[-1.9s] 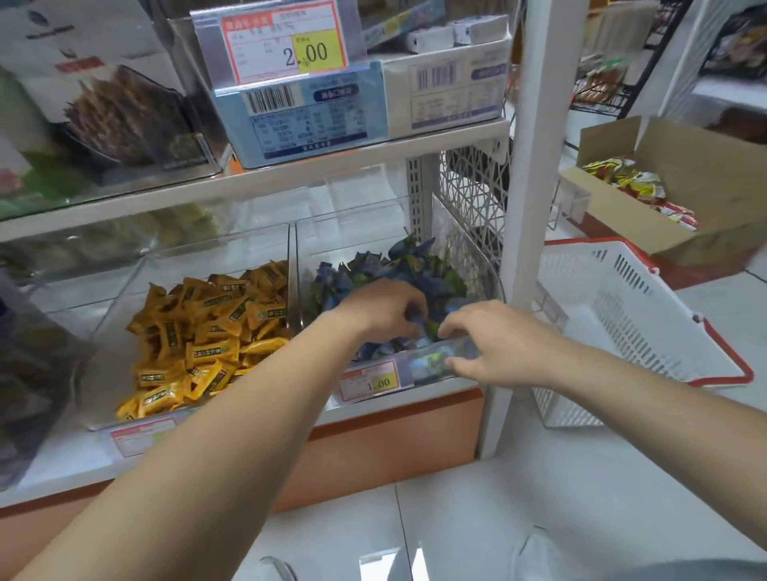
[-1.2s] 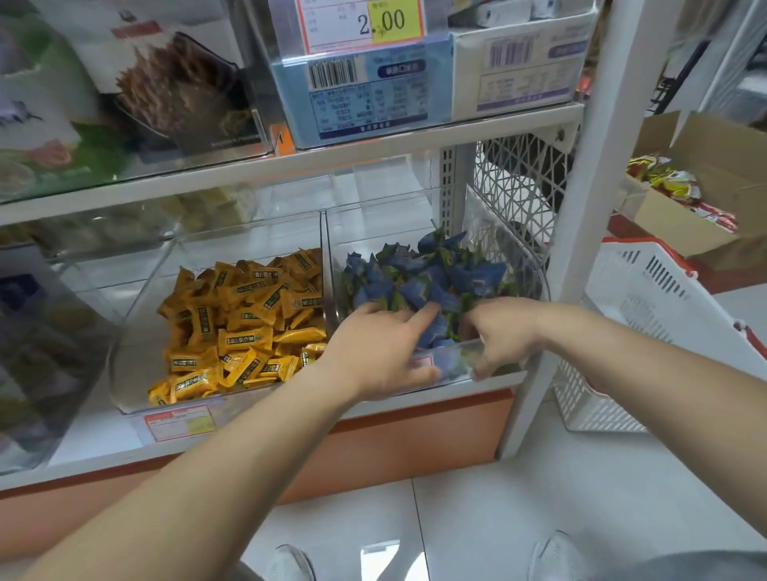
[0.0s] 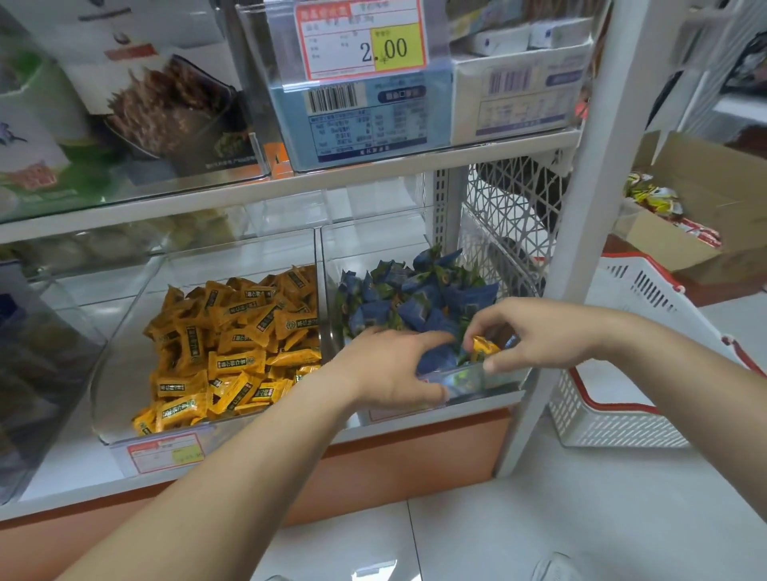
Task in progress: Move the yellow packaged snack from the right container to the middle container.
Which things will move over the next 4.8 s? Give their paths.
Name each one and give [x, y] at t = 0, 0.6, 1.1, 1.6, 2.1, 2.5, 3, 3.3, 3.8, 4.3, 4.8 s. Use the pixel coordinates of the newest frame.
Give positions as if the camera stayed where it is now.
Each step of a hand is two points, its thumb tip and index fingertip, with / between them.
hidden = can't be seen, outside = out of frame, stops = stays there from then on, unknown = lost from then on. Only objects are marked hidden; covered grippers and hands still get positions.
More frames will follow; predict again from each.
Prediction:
yellow snack packet: [484, 346] [477, 350] [471, 353] [452, 291] [306, 282] [292, 288] hidden hidden hidden hidden hidden
yellow snack packet: hidden hidden hidden hidden [405, 317] [403, 301] [354, 266] [283, 283] hidden hidden hidden
pile of blue snack packets: [416, 309] [416, 315] [416, 315] [417, 331] [417, 331] [409, 327] [405, 333] [405, 333] [411, 324] [420, 326] [418, 319]
left hand: [450, 386]/[454, 325] [434, 300]/[443, 294] [451, 315]/[453, 315] [437, 276]/[439, 275] [316, 290]/[305, 266] [301, 290]/[287, 264] [351, 282]/[341, 246] [287, 278]/[280, 260] [338, 316]/[326, 272] stops
right hand: [479, 367]/[464, 353] [441, 342]/[457, 357] [472, 344]/[452, 350] [465, 271]/[465, 259] [412, 282]/[404, 273] [404, 313]/[394, 295] [369, 268]/[374, 250] [355, 286]/[347, 279] [373, 344]/[373, 323] [402, 295]/[404, 279] [376, 351]/[401, 342]

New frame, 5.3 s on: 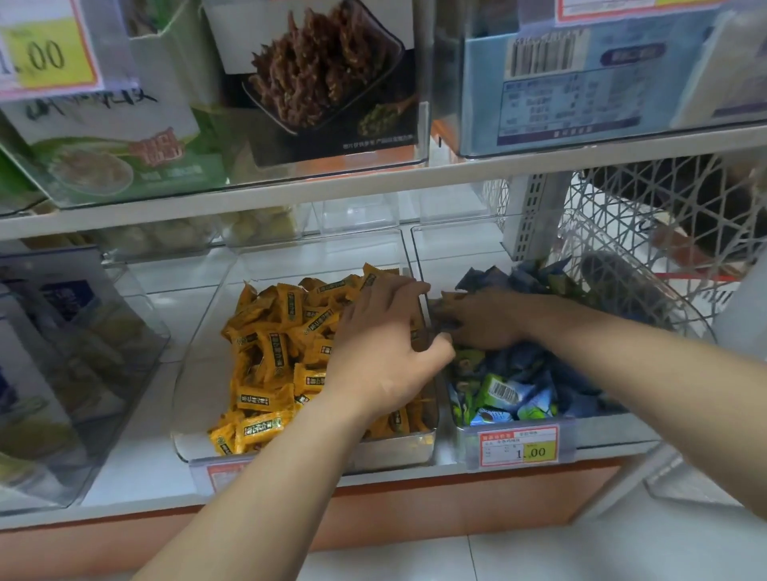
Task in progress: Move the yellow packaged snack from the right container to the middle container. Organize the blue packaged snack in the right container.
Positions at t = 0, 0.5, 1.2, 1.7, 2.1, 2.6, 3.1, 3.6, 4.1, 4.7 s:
pile of blue snack packets: [521, 357] [510, 364] [536, 369] [541, 346] [523, 350] [525, 354] [527, 344] [543, 355] [531, 349] [547, 356]
left hand: [447, 333]/[429, 285] [448, 333]/[429, 281] [483, 291]/[476, 252] [468, 289]/[450, 272] [517, 261]/[469, 261] [519, 264]/[498, 277] [542, 247]/[522, 236] [542, 370]/[533, 316] [538, 273]/[530, 272] [502, 296]/[504, 286]
right hand: [434, 336]/[428, 316] [444, 304]/[443, 294] [482, 278]/[481, 261] [576, 321]/[578, 287] [545, 273]/[553, 260] [519, 262]/[510, 271] [531, 230]/[512, 238] [544, 340]/[535, 324] [534, 373]/[522, 356] [537, 371]/[524, 351]

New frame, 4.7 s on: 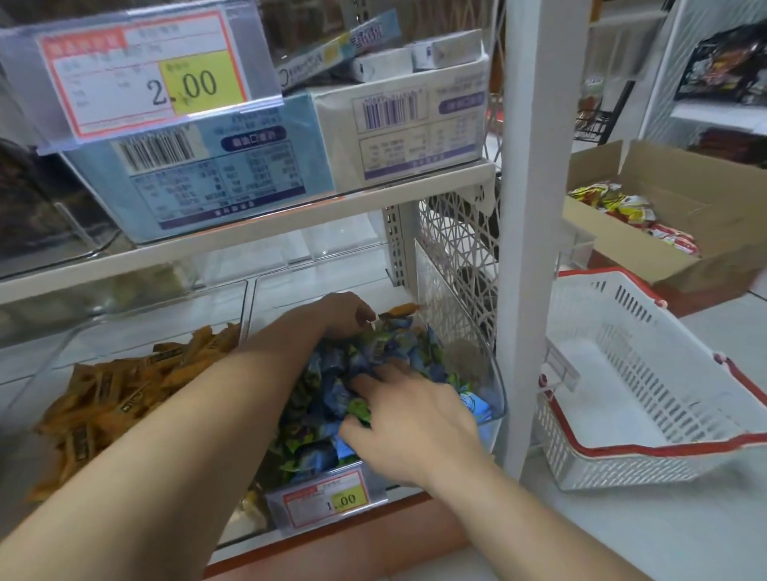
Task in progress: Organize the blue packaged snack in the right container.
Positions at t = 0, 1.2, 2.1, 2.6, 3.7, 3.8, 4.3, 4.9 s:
yellow snack packet: hidden [346, 302] [207, 322] hidden hidden hidden hidden hidden
yellow snack packet: hidden hidden hidden [356, 325] [356, 325] [356, 325] [359, 328] [384, 359]
pile of blue snack packets: [366, 395] [354, 396] [345, 394] [340, 393] [346, 391] [341, 392] [341, 397] [363, 405]
left hand: [366, 329]/[373, 317] [355, 302]/[354, 299] [230, 319]/[220, 302] [165, 324]/[173, 295] [292, 290]/[295, 292] [351, 302]/[357, 301] [357, 314]/[358, 307] [416, 302]/[406, 289]
right hand: [349, 414]/[356, 391] [348, 410]/[357, 386] [229, 317]/[224, 312] [316, 408]/[326, 350] [324, 411]/[342, 361] [321, 415]/[343, 367] [330, 400]/[341, 363] [389, 368]/[392, 364]

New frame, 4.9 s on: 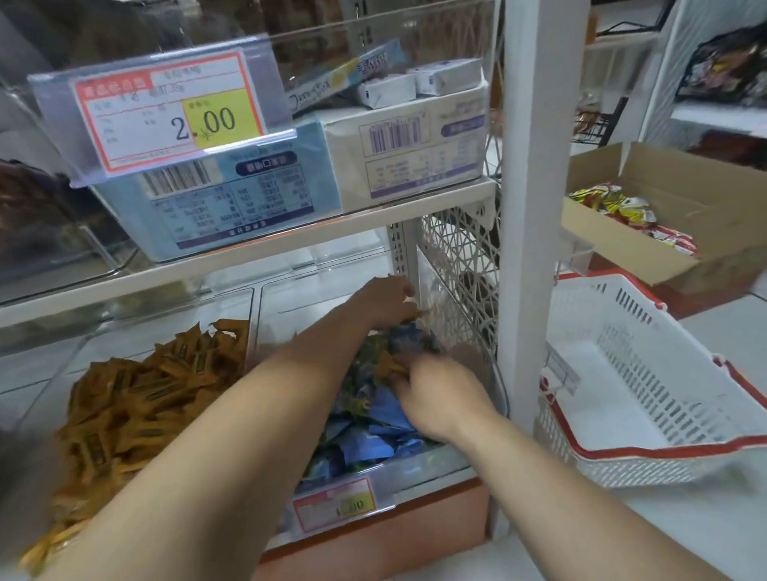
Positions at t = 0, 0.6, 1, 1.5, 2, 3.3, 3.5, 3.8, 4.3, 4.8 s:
yellow snack packet: [388, 365] [384, 383] [383, 384] [386, 382] [378, 330] hidden hidden hidden hidden hidden
pile of blue snack packets: [372, 407] [372, 407] [372, 407] [372, 407] [372, 407] [371, 399] [371, 397] [379, 394] [399, 391] [402, 393]
left hand: [418, 308]/[409, 295] [428, 307]/[415, 306] [426, 336]/[424, 334] [425, 326]/[422, 317] [372, 289]/[367, 274] [300, 411]/[284, 370] [303, 414]/[283, 366] [338, 405]/[328, 388] [357, 422]/[340, 397] [357, 421]/[338, 401]
right hand: [393, 374]/[396, 369] [387, 382]/[389, 386] [389, 382]/[389, 384] [386, 381]/[383, 376] [380, 336]/[373, 326] [305, 364]/[313, 326] [313, 410]/[323, 380] [333, 388]/[342, 393] [364, 338]/[369, 342] [366, 360]/[365, 351]

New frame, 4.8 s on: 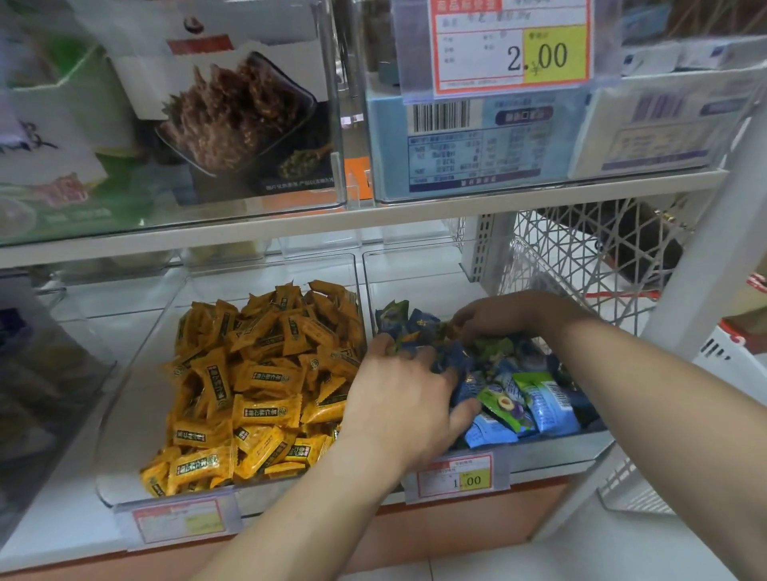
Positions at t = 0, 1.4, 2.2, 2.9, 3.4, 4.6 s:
yellow snack packet: hidden [480, 314] [318, 308] [345, 297] [301, 297] hidden
yellow snack packet: hidden hidden hidden [389, 296] [331, 297] hidden
pile of blue snack packets: [491, 381] [503, 381] [467, 386] [470, 394] [470, 394] [490, 371]
left hand: [483, 398]/[445, 377] [479, 378]/[445, 346] [313, 305]/[310, 294] [373, 290]/[346, 277] [337, 296]/[308, 268] [515, 395]/[490, 377]
right hand: [459, 342]/[451, 334] [476, 334]/[459, 306] [401, 343]/[409, 336] [403, 304]/[401, 311] [374, 301]/[372, 303] [470, 291]/[459, 306]

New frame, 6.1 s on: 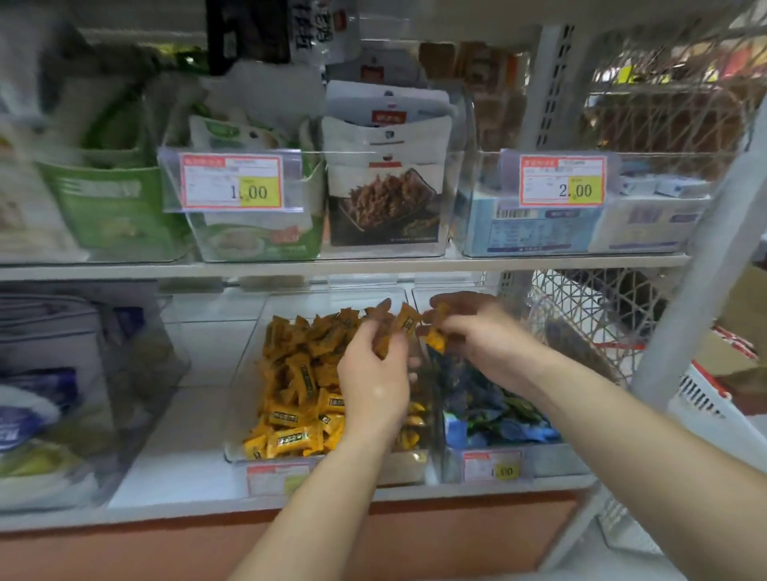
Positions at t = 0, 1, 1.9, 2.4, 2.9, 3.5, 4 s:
pile of blue snack packets: [485, 407] [497, 390] [505, 380] [497, 380] [505, 383] [492, 377] [495, 381]
left hand: [398, 327]/[397, 304] [456, 373]/[430, 339] [450, 392]/[432, 342] stops
right hand: [434, 326]/[427, 310] [460, 432]/[440, 387] [468, 411]/[455, 405] [472, 395]/[459, 365] [512, 405]/[514, 389] [469, 408]/[471, 384] [477, 399]/[474, 383]

